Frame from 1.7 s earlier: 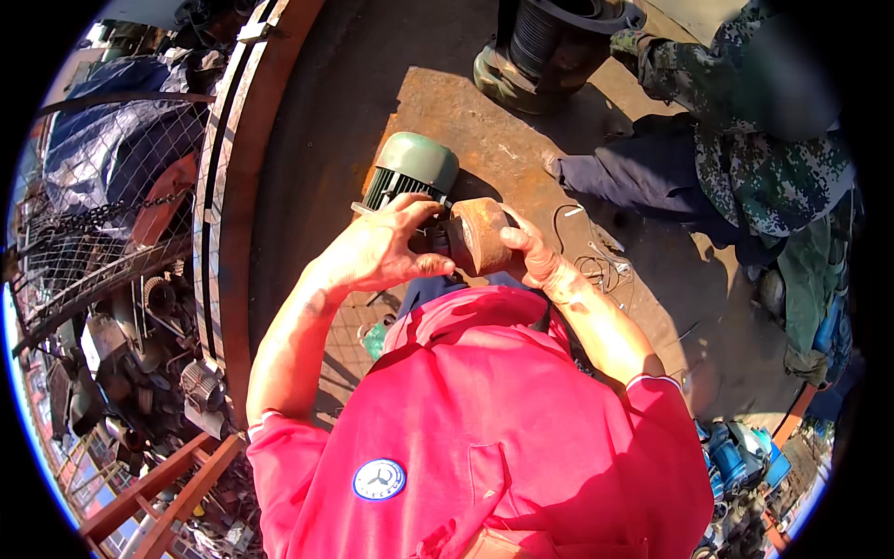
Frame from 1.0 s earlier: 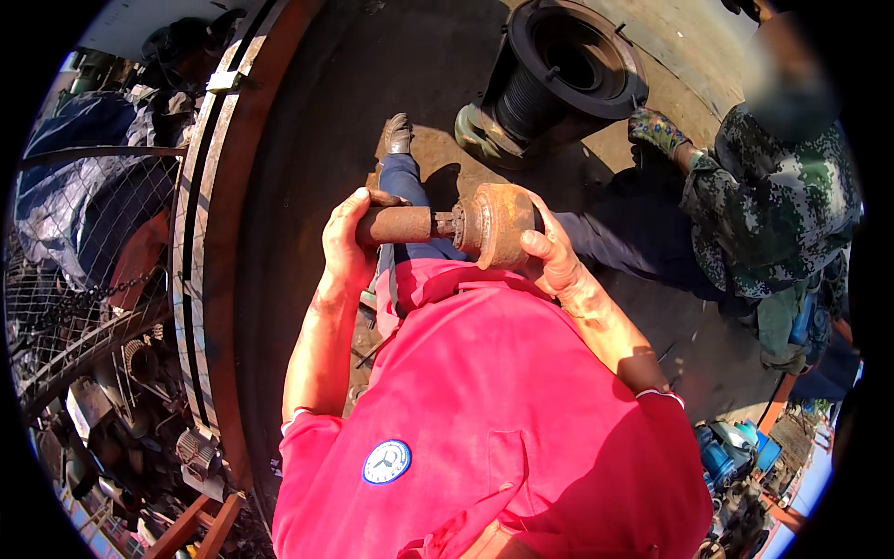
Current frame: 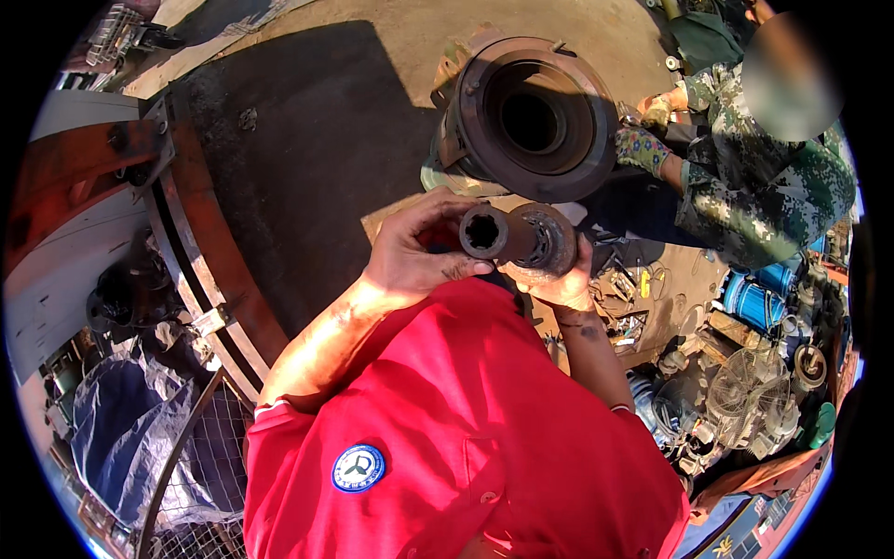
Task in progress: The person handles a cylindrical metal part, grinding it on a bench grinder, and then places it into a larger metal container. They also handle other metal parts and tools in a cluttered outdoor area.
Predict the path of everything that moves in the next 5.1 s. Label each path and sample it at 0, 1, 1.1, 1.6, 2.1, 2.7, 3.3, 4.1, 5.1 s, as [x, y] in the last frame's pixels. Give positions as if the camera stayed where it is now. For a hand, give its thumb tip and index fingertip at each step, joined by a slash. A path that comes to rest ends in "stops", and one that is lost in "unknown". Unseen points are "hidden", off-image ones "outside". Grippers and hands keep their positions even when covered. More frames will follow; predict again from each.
rusty bell-shaped metal coupling: [545, 240] [572, 179] [571, 190] [570, 227] [589, 245] [583, 276] [589, 252] [571, 227] [547, 294]
rusty splined shaft with sleeve: [500, 235] [525, 114] [530, 118] [526, 174] [563, 188] [590, 219] [575, 190] [511, 121] hidden
left hand: [480, 272]/[483, 208] [502, 99]/[517, 60] [508, 99]/[507, 87] [522, 150]/[519, 169] [540, 155]/[543, 153] [609, 181]/[620, 159] [580, 167]/[593, 142] [513, 99]/[513, 113] [498, 126]/[495, 127]
right hand: [590, 233]/[524, 217] [604, 191]/[575, 171] [599, 199]/[578, 188] [565, 235]/[590, 233] [625, 266]/[594, 238] [618, 300]/[589, 259] [622, 279]/[591, 246] [584, 231]/[582, 231] [569, 322]/[549, 292]

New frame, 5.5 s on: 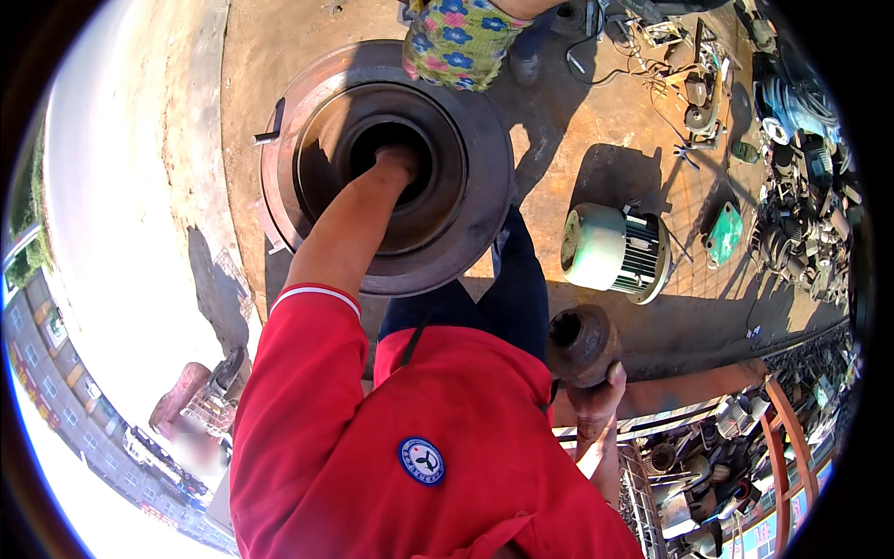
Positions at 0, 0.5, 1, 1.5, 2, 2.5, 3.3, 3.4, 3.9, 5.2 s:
rusty bell-shaped metal coupling: [581, 345] [569, 331] [573, 300] [524, 297] [369, 169] [388, 164] stops
left hand: [408, 172]/[408, 162] [414, 164]/[414, 156] [405, 171]/[402, 164] [357, 211]/[344, 193] [278, 320]/[266, 312] [323, 339]/[316, 331] [332, 342]/[329, 334] [334, 341]/[330, 334] [337, 338]/[334, 330] [341, 328]/[341, 321]
right hand: [616, 367]/[589, 327] [606, 349]/[578, 312] [619, 314]/[578, 279] [570, 309]/[533, 260] [370, 190]/[382, 115] [405, 190]/[376, 141] [404, 186]/[377, 139] [401, 183]/[387, 132] [408, 185]/[378, 146] [404, 180]/[393, 141]

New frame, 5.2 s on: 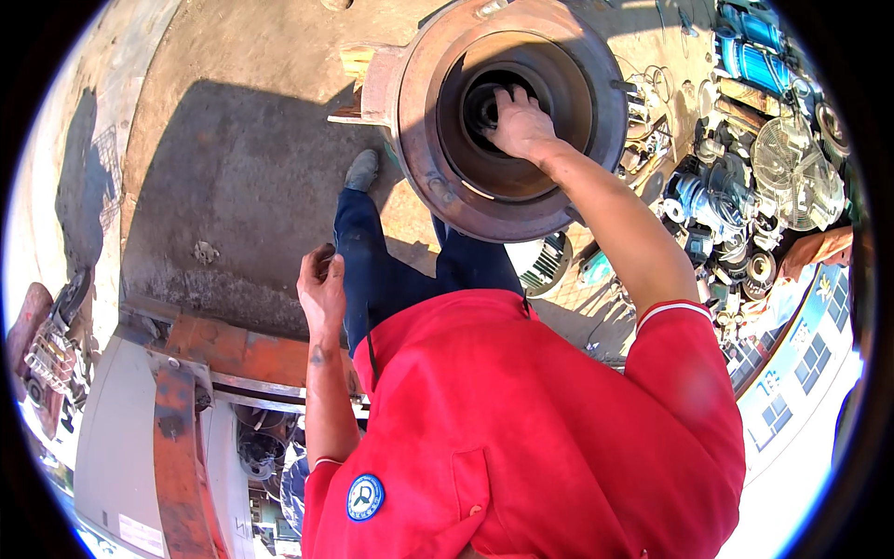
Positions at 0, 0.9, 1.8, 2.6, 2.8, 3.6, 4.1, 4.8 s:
left hand: [336, 256]/[328, 247] [462, 249]/[489, 211] [440, 227]/[473, 178] [425, 206]/[459, 159] [419, 188]/[440, 142] [489, 335]/[477, 313] [401, 337]/[393, 330] [388, 316]/[376, 287]
right hand: [492, 129]/[501, 91] [507, 335]/[516, 320] [447, 370]/[447, 368] [426, 380]/[422, 374] [426, 380]/[420, 374] [482, 375]/[477, 370] [511, 365]/[511, 364] [509, 362]/[511, 351]

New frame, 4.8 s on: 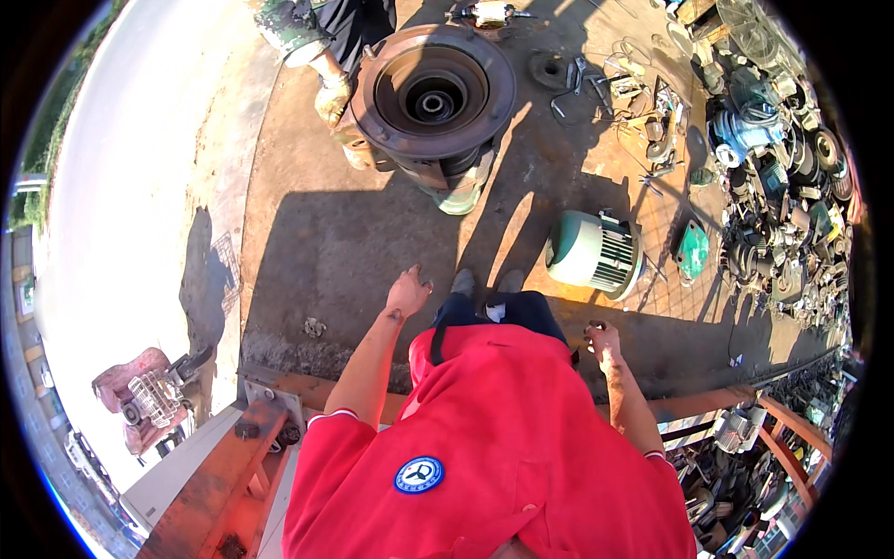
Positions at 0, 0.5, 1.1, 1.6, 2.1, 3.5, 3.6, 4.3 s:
rusty bell-shaped metal coupling: [433, 103] [433, 103] [428, 108] [428, 111] [423, 109] [449, 118] [453, 124] [528, 164]
left hand: [429, 287]/[417, 267] [445, 146]/[431, 116] [432, 122]/[428, 107] [430, 119]/[426, 106] [428, 128]/[434, 105] [455, 121]/[439, 108] [462, 125]/[447, 114] [528, 163]/[522, 150]
right hand: [587, 329]/[589, 322] [580, 287]/[579, 284] [588, 338]/[587, 335] [549, 337]/[550, 336] [540, 339]/[542, 339] [524, 210]/[528, 208] [520, 201]/[523, 201] [550, 160]/[530, 168]

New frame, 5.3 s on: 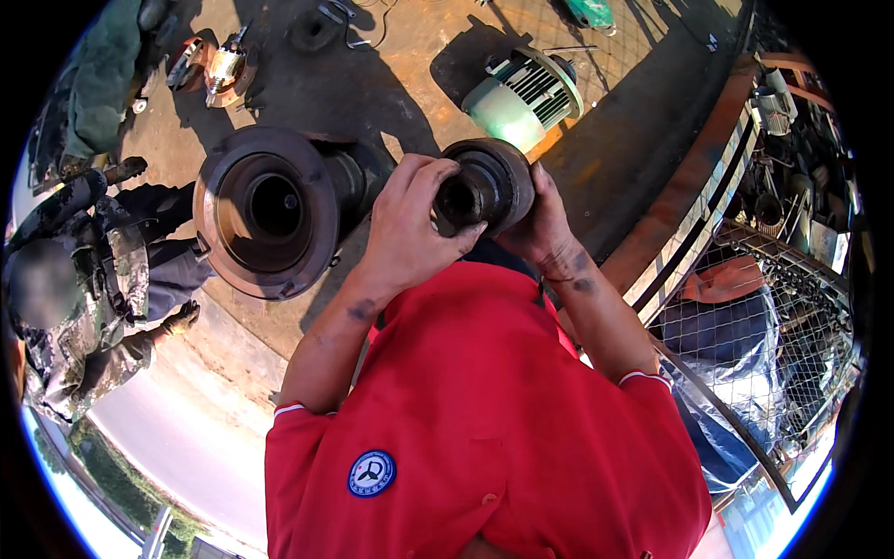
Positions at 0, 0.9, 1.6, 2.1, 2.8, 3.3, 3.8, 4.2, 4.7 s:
rusty bell-shaped metal coupling: [483, 189] [522, 197] [535, 216] [576, 231] [601, 247] [629, 238] [606, 231] [599, 183] [626, 140]
left hand: [474, 224]/[455, 165] [528, 233]/[507, 168] [536, 253]/[526, 197] [571, 271]/[561, 227] [575, 288]/[585, 275] [606, 292]/[620, 241] [587, 262]/[581, 204] [603, 203]/[583, 155] [629, 149]/[611, 116]
right hand: [542, 160]/[475, 153] [560, 168]/[505, 159] [580, 180]/[515, 173] [626, 195]/[565, 182] [660, 236]/[587, 198] [673, 215]/[640, 194] [652, 221]/[602, 200] [643, 172]/[587, 157] [663, 174]/[622, 167]

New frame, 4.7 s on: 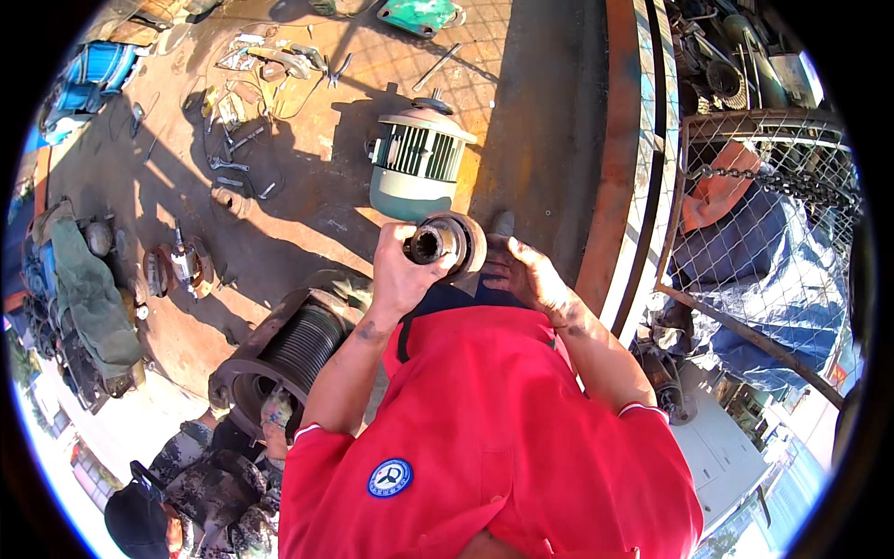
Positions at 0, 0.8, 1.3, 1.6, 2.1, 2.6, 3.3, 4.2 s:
rusty bell-shaped metal coupling: [446, 247] [508, 104] [513, 26] outside outside outside outside outside
left hand: [449, 259]/[420, 232] [518, 109]/[480, 100] [522, 32]/[491, 26] outside outside unknown
right hand: [516, 235]/[483, 239] [630, 109]/[619, 111] [621, 36]/[615, 42] outside outside outside outside outside

